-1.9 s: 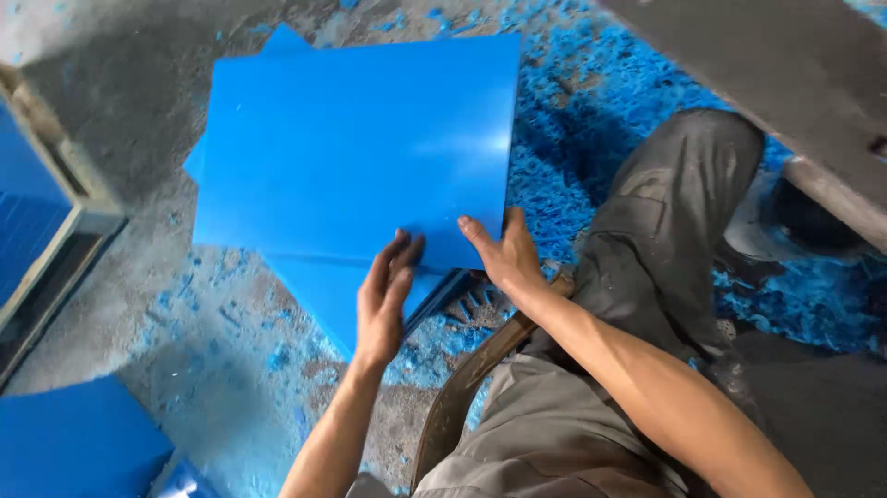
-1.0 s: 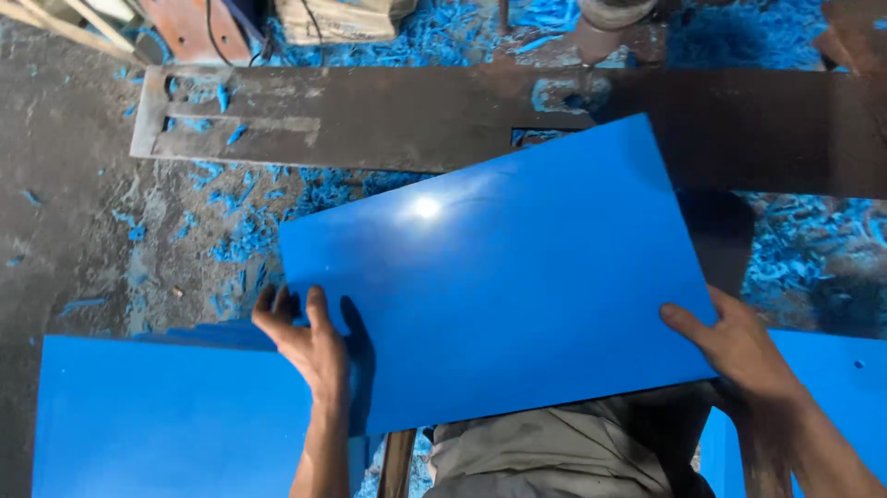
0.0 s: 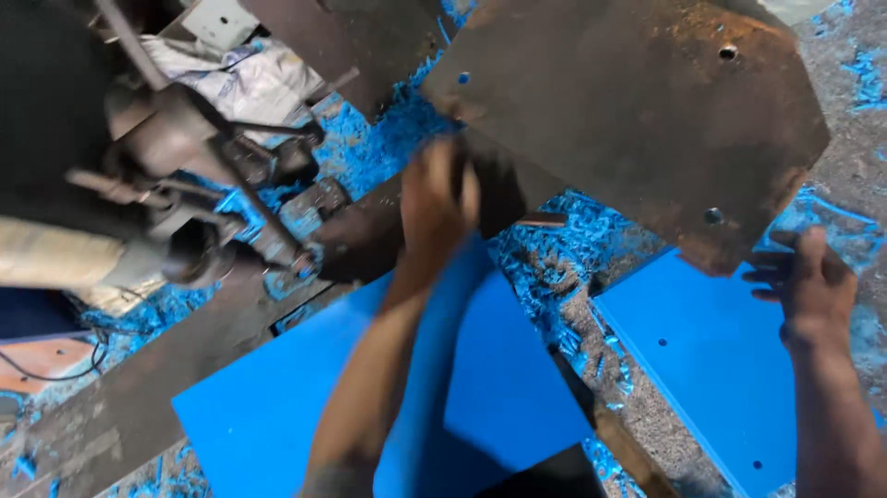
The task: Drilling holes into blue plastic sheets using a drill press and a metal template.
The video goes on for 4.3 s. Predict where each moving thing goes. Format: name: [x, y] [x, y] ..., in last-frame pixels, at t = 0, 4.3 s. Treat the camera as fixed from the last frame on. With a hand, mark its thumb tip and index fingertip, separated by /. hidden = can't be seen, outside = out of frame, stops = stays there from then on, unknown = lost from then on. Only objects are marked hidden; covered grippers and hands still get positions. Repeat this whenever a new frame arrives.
rusty metal template with holes: [638, 111] [353, 302]
left hand: [468, 171]/[454, 144] [158, 443]/[163, 469]
right hand: [814, 232]/[775, 239] [545, 227]/[548, 221]

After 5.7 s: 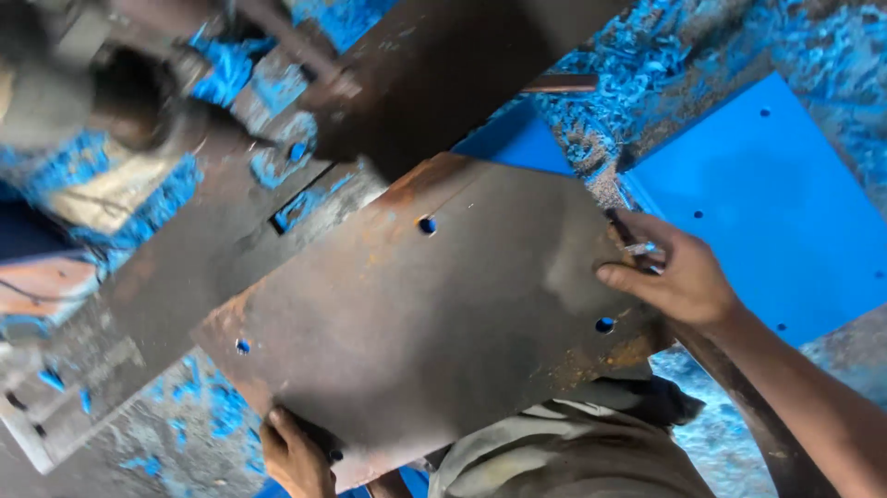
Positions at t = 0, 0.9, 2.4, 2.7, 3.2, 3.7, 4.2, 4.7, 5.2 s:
blue plastic sheet: [520, 142] [444, 152] [429, 58] [428, 50] [448, 74] [463, 91] [490, 93] [493, 83] [531, 114]
rusty metal template with holes: [430, 311] [417, 306] [428, 244] [411, 241] [416, 277] [419, 270] [440, 271] [443, 257] [489, 296]
left hand: [276, 408]/[277, 405] [231, 386]/[241, 379] [271, 349]/[258, 359] [261, 352]/[248, 364] [261, 366]/[247, 368] [254, 363]/[226, 353] [249, 345]/[241, 344] [250, 324]/[229, 342] [470, 176]/[424, 122]
right hand: [607, 277]/[612, 228] [616, 366]/[645, 279] [689, 191]/[645, 165] [627, 190]/[625, 181] [376, 138]/[368, 113] unknown

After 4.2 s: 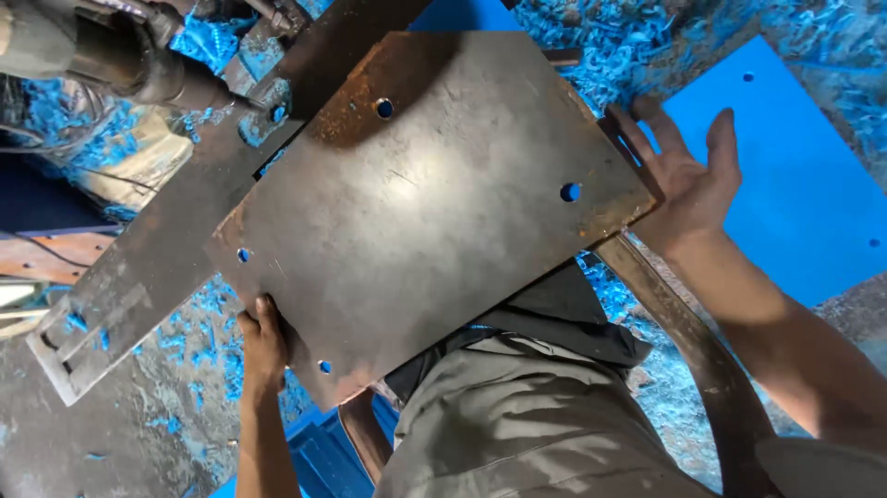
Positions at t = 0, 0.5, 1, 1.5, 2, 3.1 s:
blue plastic sheet: [464, 17] [468, 7] [494, 16] [419, 61] [411, 56] [419, 74]
rusty metal template with holes: [430, 214] [433, 200] [466, 220] [423, 257] [422, 251] [382, 259]
left hand: [258, 302]/[256, 305] [259, 282]/[244, 303] [439, 94]/[381, 34] [232, 342]/[250, 338] [229, 331]/[259, 337] [248, 395]/[244, 408]
right hand: [725, 112]/[635, 104] [707, 122]/[653, 102] [681, 137]/[632, 122] [591, 155]/[556, 155] [573, 160]/[543, 167] [559, 176]/[540, 181]

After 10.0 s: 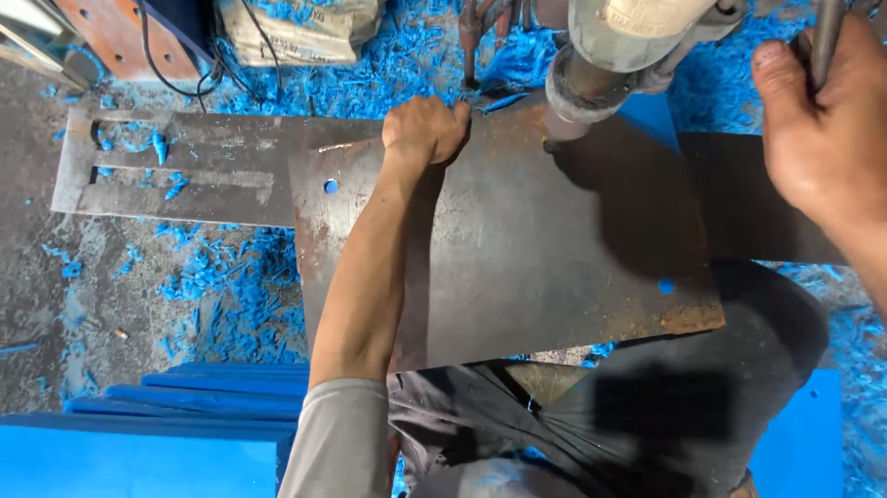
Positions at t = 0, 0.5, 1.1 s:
drill press feed lever: [826, 39] [789, 66] [773, 50]
right hand: [768, 69]/[783, 95] [758, 65]/[762, 86] [748, 42]/[747, 72]

